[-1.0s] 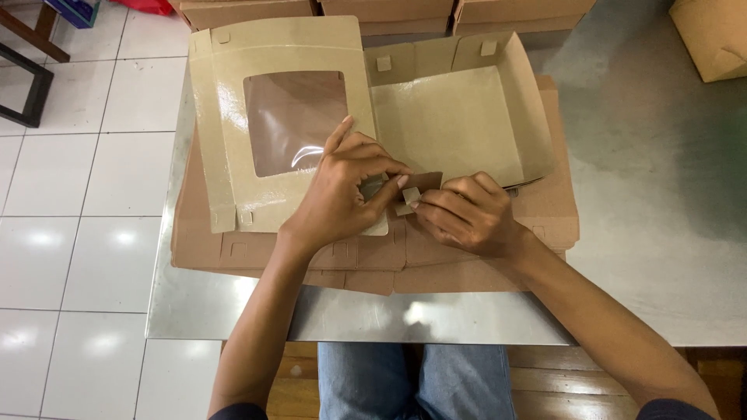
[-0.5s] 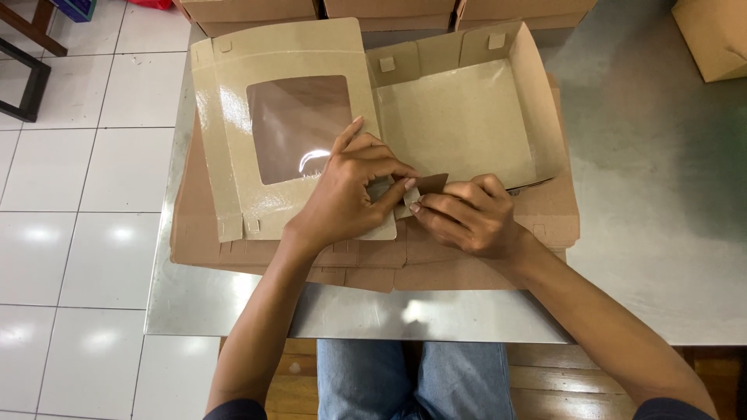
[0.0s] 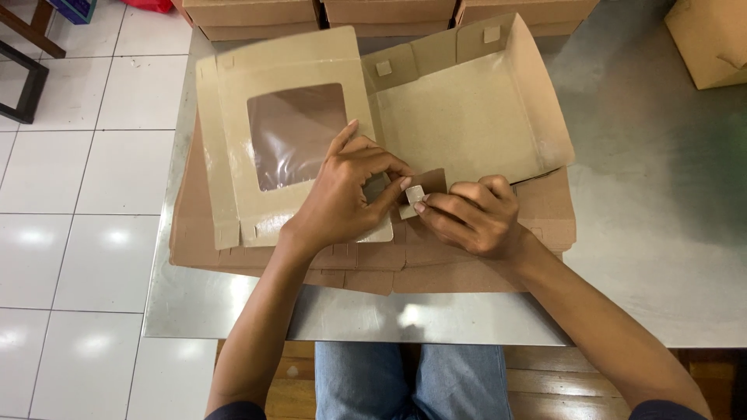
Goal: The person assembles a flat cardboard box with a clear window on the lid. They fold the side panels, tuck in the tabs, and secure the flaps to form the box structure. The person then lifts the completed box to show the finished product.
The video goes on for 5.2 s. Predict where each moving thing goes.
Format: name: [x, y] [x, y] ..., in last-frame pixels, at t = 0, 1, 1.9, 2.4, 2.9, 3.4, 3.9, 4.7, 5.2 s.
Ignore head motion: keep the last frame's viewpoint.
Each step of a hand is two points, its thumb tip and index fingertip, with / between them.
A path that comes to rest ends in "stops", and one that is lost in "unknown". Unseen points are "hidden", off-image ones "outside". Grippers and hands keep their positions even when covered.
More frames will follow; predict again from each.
cardboard box with window lid: [378, 123] [373, 123] [403, 136] [401, 151] [403, 151] [405, 151] [405, 150] [449, 186] [443, 169]
left hand: [408, 184]/[412, 178] [408, 193]/[414, 185] [407, 229]/[424, 222] [414, 238]/[426, 233] [415, 226]/[425, 231] [417, 228]/[429, 228] [414, 232]/[427, 225] [415, 225]/[426, 210] [350, 154]/[318, 135]
right hand: [423, 197]/[426, 213] [415, 192]/[421, 212] [436, 216]/[424, 221] [441, 224]/[436, 234] [440, 214]/[433, 218] [436, 211]/[429, 216] [434, 214]/[428, 228] [432, 281]/[422, 238] [513, 123]/[534, 93]

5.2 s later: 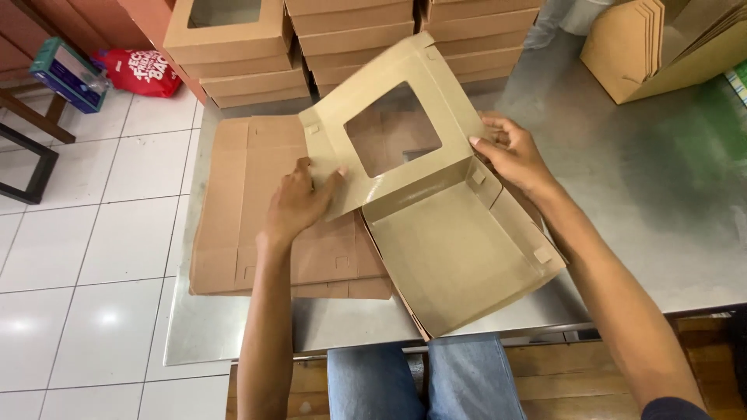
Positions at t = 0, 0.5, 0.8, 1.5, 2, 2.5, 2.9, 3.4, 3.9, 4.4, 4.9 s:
cardboard box with window lid: [420, 184] [391, 173] [393, 166] [390, 162] [399, 152] [401, 151] [398, 150] [394, 145] stops
left hand: [342, 178]/[314, 168] [308, 143]/[292, 116] [349, 147]/[307, 101] [300, 152]/[297, 125] [331, 145]/[293, 125] [490, 104]/[469, 62] [473, 128]/[433, 98] [478, 161]/[468, 153] [463, 177]/[458, 169] [446, 168]/[443, 168] [424, 154]/[421, 153]
right hand: [470, 142]/[483, 119] [461, 151]/[471, 139] [453, 138]/[461, 109] [496, 128]/[489, 119] [502, 124]/[500, 127] [517, 121]/[518, 154] [505, 135]/[505, 164] [506, 154]/[504, 147] [499, 162]/[513, 156] [487, 167]/[487, 163] [455, 154]/[470, 144]

